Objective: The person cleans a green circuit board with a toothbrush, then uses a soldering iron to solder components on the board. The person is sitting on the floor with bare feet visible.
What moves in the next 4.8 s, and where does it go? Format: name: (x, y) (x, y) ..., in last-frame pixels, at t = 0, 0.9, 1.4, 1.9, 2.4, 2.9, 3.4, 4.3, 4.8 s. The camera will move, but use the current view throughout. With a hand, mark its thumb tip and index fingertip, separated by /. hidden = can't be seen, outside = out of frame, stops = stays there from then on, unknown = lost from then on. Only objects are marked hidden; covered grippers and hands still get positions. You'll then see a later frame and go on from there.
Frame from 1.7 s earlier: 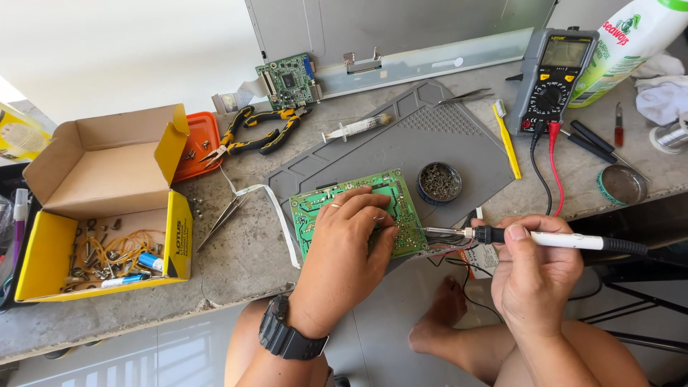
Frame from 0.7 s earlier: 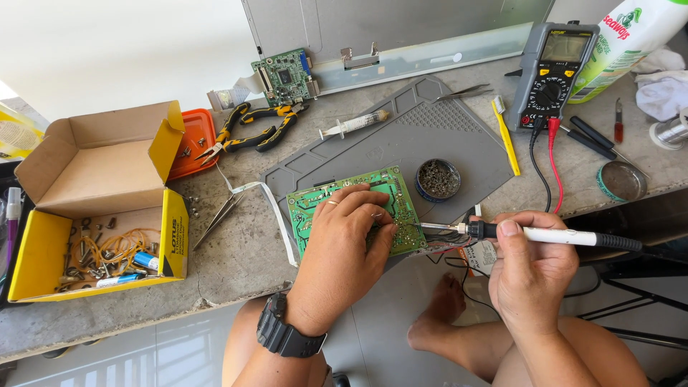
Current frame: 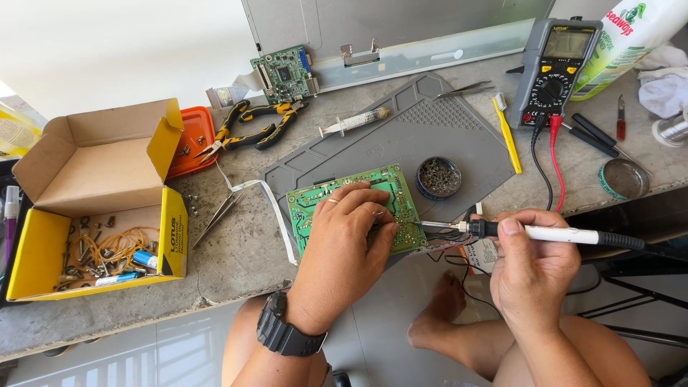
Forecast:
right hand: (509, 221)/(511, 222) (510, 221)/(510, 222) (510, 221)/(512, 222) (510, 222)/(511, 223) (510, 221)/(511, 222) (510, 221)/(512, 222) (525, 221)/(525, 222) (508, 222)/(508, 226) (506, 223)/(507, 225)

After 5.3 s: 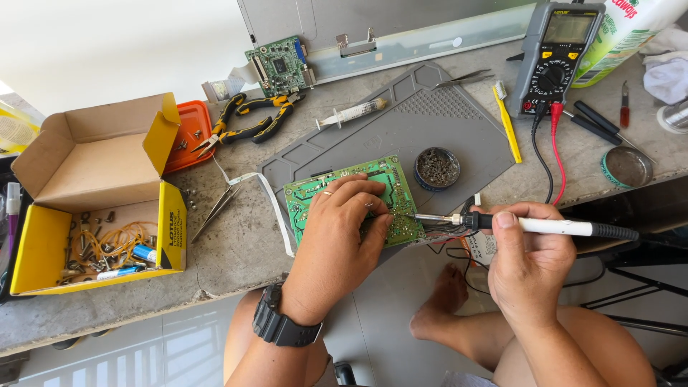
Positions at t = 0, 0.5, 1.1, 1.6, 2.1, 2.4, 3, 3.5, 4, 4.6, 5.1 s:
white and black soldering iron: (525, 225) (524, 225) (524, 225) (524, 224) (523, 224) (526, 224) (527, 225) (525, 224) (526, 224) (531, 220) (657, 183)
right hand: (505, 212)/(506, 215) (506, 213)/(506, 216) (507, 213)/(507, 215) (506, 213)/(506, 216) (507, 212)/(508, 216) (510, 214)/(509, 217) (511, 214)/(508, 219) (507, 213)/(508, 214) (507, 213)/(505, 217) (516, 210)/(514, 214) (635, 171)/(663, 167)

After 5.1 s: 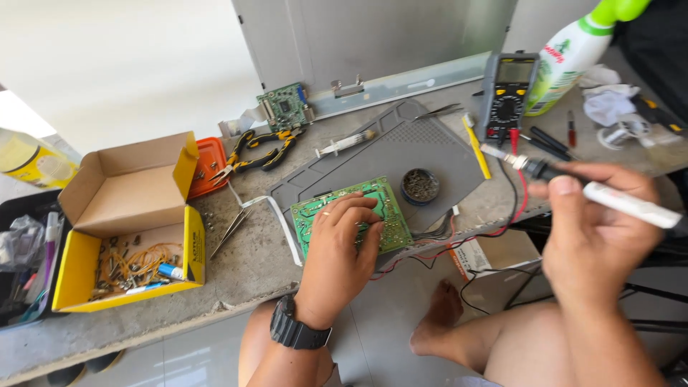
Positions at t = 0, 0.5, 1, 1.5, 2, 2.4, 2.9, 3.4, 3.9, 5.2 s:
white and black soldering iron: (581, 186) (552, 171) (507, 183) (487, 181) (514, 183) (495, 188) (500, 202) (506, 200) (492, 200) (496, 204)
thin solder wire: hidden hidden hidden hidden hidden hidden hidden (328, 216) (303, 192) (367, 220)
left hand: (379, 225)/(376, 224) (371, 224)/(370, 227) (353, 219)/(351, 220) (346, 217)/(346, 218) (344, 216)/(343, 219) (346, 215)/(349, 214) (357, 211)/(365, 204) (357, 213)/(360, 213) (327, 211)/(322, 215) (368, 218)/(371, 213)
right hand: (564, 177)/(584, 174) (529, 167)/(538, 161) (482, 179)/(489, 178) (462, 178)/(470, 177) (495, 176)/(502, 175) (485, 185)/(490, 178) (486, 200)/(492, 188) (494, 198)/(498, 190) (489, 199)/(490, 193) (482, 202)/(484, 199)

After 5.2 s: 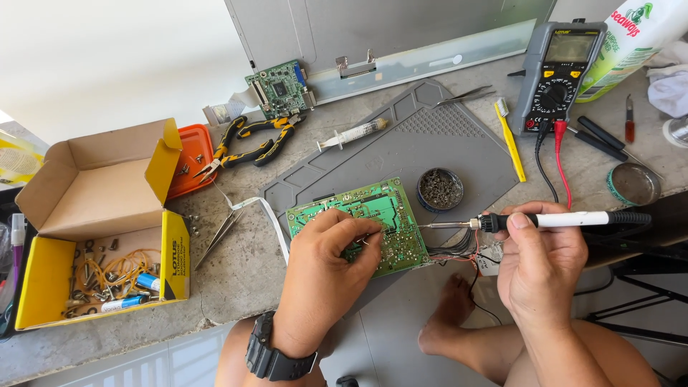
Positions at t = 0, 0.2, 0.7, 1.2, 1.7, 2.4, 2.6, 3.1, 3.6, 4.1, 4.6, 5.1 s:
thin solder wire: (375, 238) (381, 235) (387, 237) (379, 229) (387, 231) stops
left hand: (376, 235)/(380, 229) (385, 238)/(383, 233) (397, 236)/(391, 235) (381, 230)/(379, 230) (388, 233)/(385, 232) (392, 233)/(387, 232) stops
right hand: (516, 216)/(519, 212) (509, 218)/(512, 214) (507, 219)/(511, 214) (507, 218)/(510, 214) (506, 218)/(508, 214) (500, 218)/(504, 214) (500, 218)/(502, 214) (499, 217)/(499, 214) (499, 218)/(500, 213) (498, 224)/(501, 214) (502, 229)/(506, 211) (500, 231)/(507, 211)

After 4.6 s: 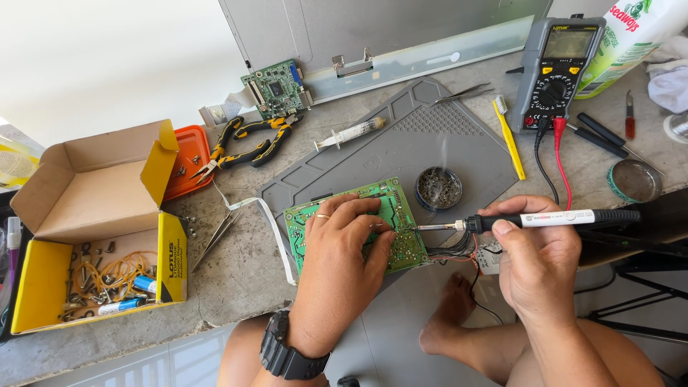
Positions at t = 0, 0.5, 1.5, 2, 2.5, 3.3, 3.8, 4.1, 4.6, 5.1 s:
white and black soldering iron: (523, 220) (523, 221) (527, 239) (525, 242) (520, 243) (520, 241) (531, 222) (527, 218) (523, 216) (522, 219)
thin solder wire: (390, 229) (389, 229) (380, 223) (379, 224) (377, 223) (377, 222) (372, 223) (335, 219) (329, 216) (328, 216)
left hand: (392, 235)/(386, 233) (392, 233)/(387, 232) (385, 228)/(379, 228) (384, 228)/(378, 228) (383, 229)/(377, 229) (384, 227)/(377, 229) (380, 228)/(373, 229) (351, 219)/(348, 219) (339, 216)/(339, 219) (343, 217)/(343, 219)
right hand: (501, 227)/(505, 208) (499, 229)/(506, 208) (505, 256)/(507, 238) (504, 258)/(507, 243) (500, 258)/(501, 243) (502, 256)/(504, 244) (514, 225)/(518, 214) (514, 210)/(515, 216) (507, 208)/(510, 213) (504, 211)/(508, 212)

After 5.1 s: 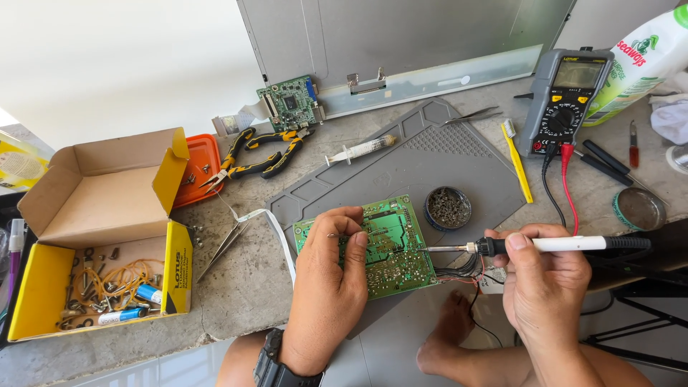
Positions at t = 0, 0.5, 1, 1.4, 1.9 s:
white and black soldering iron: (533, 245) (533, 246) (534, 244) (534, 242) (574, 219)
right hand: (515, 236)/(520, 237) (515, 237)/(517, 238) (516, 237)/(520, 236) (516, 235)/(517, 238) (603, 228)/(567, 216)

